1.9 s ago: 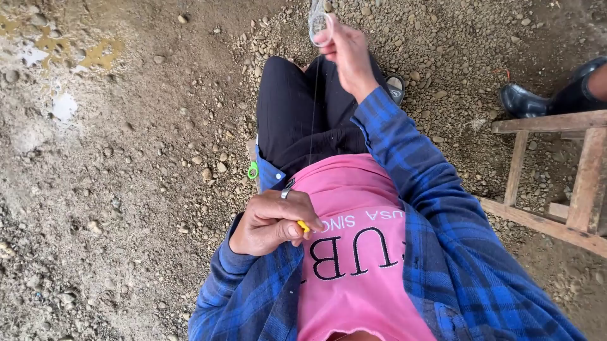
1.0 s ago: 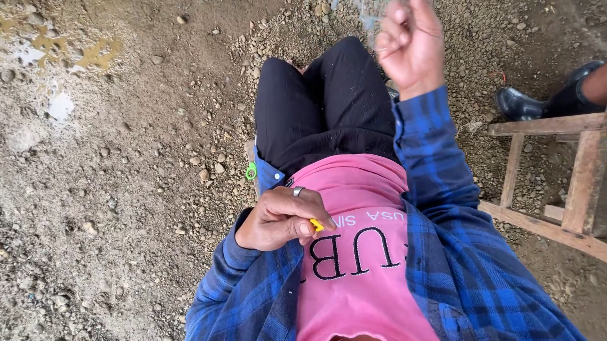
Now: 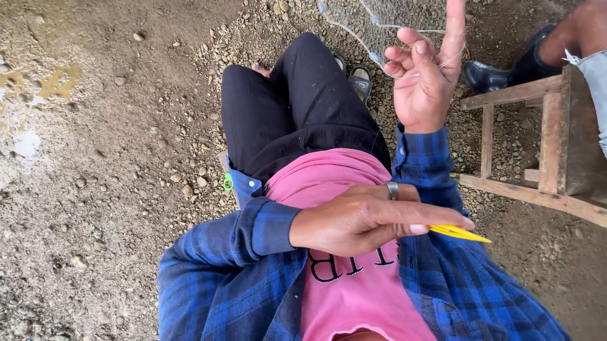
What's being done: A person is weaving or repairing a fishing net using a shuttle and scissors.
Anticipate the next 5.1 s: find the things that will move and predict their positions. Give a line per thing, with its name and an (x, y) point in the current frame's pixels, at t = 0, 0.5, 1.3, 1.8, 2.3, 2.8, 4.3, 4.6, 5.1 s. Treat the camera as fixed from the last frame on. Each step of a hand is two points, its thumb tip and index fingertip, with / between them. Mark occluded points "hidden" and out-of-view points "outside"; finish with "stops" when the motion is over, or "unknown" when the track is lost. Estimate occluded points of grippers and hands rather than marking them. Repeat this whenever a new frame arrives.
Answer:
yellow netting shuttle: (444, 229) (375, 62) (360, 66) (399, 129) (446, 225) (568, 311) (589, 312) (531, 144) (345, 102)
fishing net with weighted line: (394, 28) (397, 28) (384, 26) (376, 31) (399, 27) (391, 29) (401, 32) (380, 37) (367, 41)
left hand: (421, 227)/(460, 221) (356, 66)/(376, 55) (375, 71)/(382, 67) (402, 152)/(415, 150) (430, 222)/(446, 213) (511, 290)/(565, 283) (535, 300)/(591, 295) (475, 133)/(509, 121) (319, 106)/(342, 98)
right hand: (418, 46)/(458, 6) (422, 60)/(445, 28) (397, 77)/(398, 54) (393, 67)/(396, 49) (411, 58)/(414, 44) (396, 70)/(403, 53) (411, 84)/(431, 58) (400, 91)/(404, 56) (386, 98)/(380, 57)

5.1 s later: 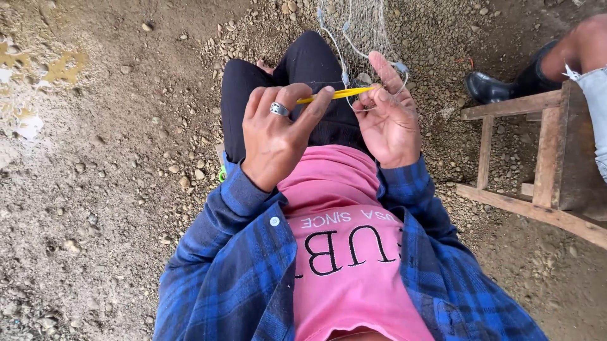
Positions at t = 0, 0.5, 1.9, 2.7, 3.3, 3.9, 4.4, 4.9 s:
yellow netting shuttle: (333, 95) (332, 94) (360, 88) (322, 152) (324, 102) (335, 97) (343, 74) (299, 78)
fishing net with weighted line: (360, 38) (357, 34) (338, 24) (337, 32) (349, 34) (348, 31) stops
left hand: (308, 97)/(330, 90) (313, 98)/(327, 87) (366, 89)/(364, 72) (315, 161)/(321, 138) (309, 118)/(317, 96) (317, 109)/(330, 93) (342, 76)/(345, 68) (316, 75)/(333, 75)
right hand: (376, 95)/(374, 56) (370, 98)/(367, 54) (351, 96)/(355, 50) (338, 93)/(348, 49) (356, 93)/(361, 55) (359, 92)/(367, 48) (340, 84)/(375, 39) (362, 82)/(350, 50)

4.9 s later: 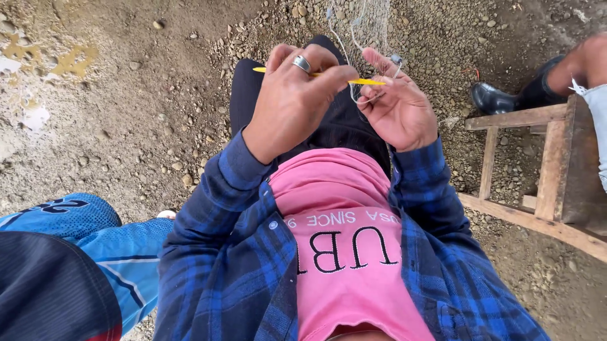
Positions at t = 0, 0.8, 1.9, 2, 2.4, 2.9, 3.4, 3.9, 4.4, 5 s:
yellow netting shuttle: (321, 76) (247, 137) (386, 188) (354, 102) (319, 62) (330, 71) (330, 190) (333, 155) (340, 131) (444, 201)
fishing net with weighted line: (365, 30) (356, 31) (371, 36) (370, 37) (363, 37) (361, 36) (363, 36) (351, 36) (362, 36) (377, 35)
left hand: (336, 74)/(354, 75) (239, 144)/(261, 133) (362, 183)/(391, 170) (352, 103)/(372, 83) (338, 65)/(355, 65) (355, 78)/(365, 81) (318, 192)/(335, 192) (320, 164)/(333, 143) (329, 142)/(341, 120) (406, 197)/(443, 190)
right hand: (379, 83)/(367, 52) (363, 85)/(370, 48) (376, 92)/(387, 59) (376, 86)/(388, 56) (379, 87)/(380, 56) (377, 95)/(375, 59) (374, 86)/(379, 50) (345, 94)/(362, 52) (368, 90)/(372, 68) (356, 108)/(396, 49)

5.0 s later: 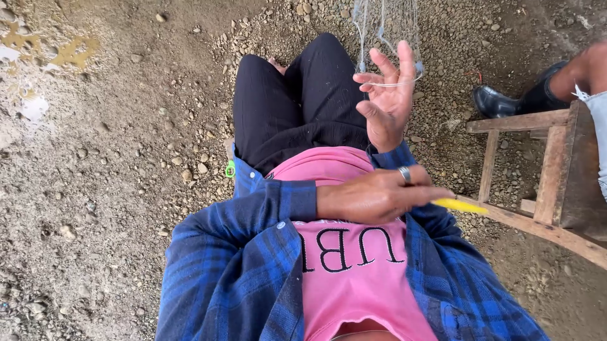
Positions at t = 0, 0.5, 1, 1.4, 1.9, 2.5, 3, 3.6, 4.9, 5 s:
yellow netting shuttle: (450, 203) (395, 99) (392, 115) (393, 121) (395, 126) (409, 126) (410, 121) (411, 106) (408, 114) (408, 115)
green-handled scissors: (230, 170) (230, 170) (230, 170) (230, 170) (226, 162) (228, 157) (226, 159) (226, 124) (367, 102) (367, 102)
fishing net with weighted line: (387, 34) (372, 27) (375, 32) (378, 35) (367, 38) (382, 38) (381, 40) (397, 41) stops
left hand: (411, 198)/(449, 191) (368, 123)/(387, 99) (275, 111)/(280, 95) (238, 186)/(235, 183) (240, 179)/(240, 172) (234, 175)/(233, 161) (234, 174)/(230, 160) (239, 140)/(227, 125) (339, 127)/(352, 97) (340, 127)/(352, 96)
right hand: (363, 107)/(405, 48) (426, 114)/(403, 56) (402, 95)/(413, 61) (401, 103)/(410, 61) (405, 108)/(405, 59) (416, 110)/(418, 59) (417, 104)/(424, 54) (407, 80)/(434, 45) (404, 91)/(431, 58) (404, 92)/(431, 58)

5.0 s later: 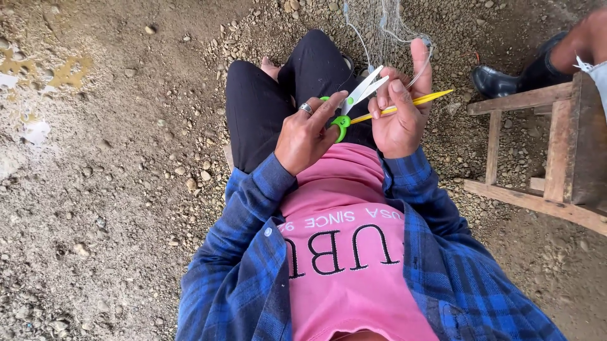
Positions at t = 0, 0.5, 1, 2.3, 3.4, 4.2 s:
yellow netting shuttle: (401, 106) (401, 108) (403, 106) (471, 77) (489, 70) (514, 59)
green-handled scissors: (350, 102) (355, 98) (358, 103) (175, 47) (108, 55) (102, 64)
fishing net with weighted line: (384, 33) (382, 34) (383, 33) (362, 25) (347, 11) (342, 13)
left hand: (334, 125)/(342, 92) (335, 119)/(346, 88) (338, 121)/(351, 95) (200, 38)/(182, 28) (122, 44)/(120, 31) (133, 53)/(115, 48)
right hand: (395, 84)/(420, 46) (391, 85)/(417, 46) (396, 82)/(422, 46) (507, 48)/(524, 34) (530, 48)/(544, 32) (549, 31)/(560, 19)

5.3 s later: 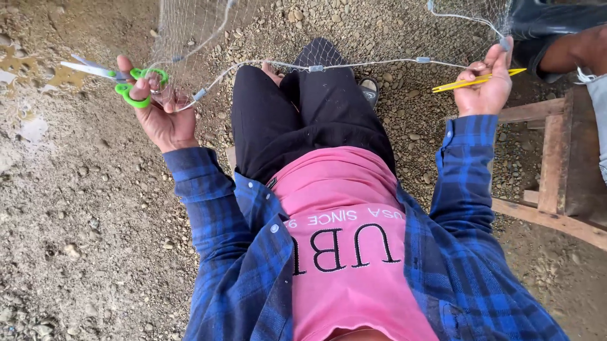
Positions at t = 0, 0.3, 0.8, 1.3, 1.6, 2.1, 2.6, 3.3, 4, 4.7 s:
yellow netting shuttle: (479, 81) (484, 77) (484, 64) (352, 100) (348, 79) (369, 89) (381, 96) (408, 88) (460, 90) (551, 90)
green-handled scissors: (116, 76) (116, 81) (158, 77) (254, 75) (247, 77) (229, 82) (186, 79) (172, 80) (159, 65) (144, 40)
fishing net with weighted line: (332, 40) (327, 41) (341, 30) (297, 50) (311, 55) (319, 57) (308, 55) (315, 55) (341, 50) (381, 24)
left hand: (145, 82)/(122, 58) (143, 85)/(120, 62) (192, 82)/(170, 57) (286, 87)/(266, 59) (278, 82)/(259, 61) (261, 80)/(236, 67) (205, 71)/(194, 56) (196, 73)/(174, 57) (181, 50)/(165, 44) (141, 21)/(156, 18)
right hand: (506, 54)/(510, 41) (509, 52)/(516, 39) (507, 38)/(513, 24) (350, 63)/(325, 80) (349, 42)/(343, 42) (380, 58)/(368, 72) (393, 67)/(380, 75) (432, 61)/(419, 68) (498, 68)/(482, 70) outside/(583, 65)

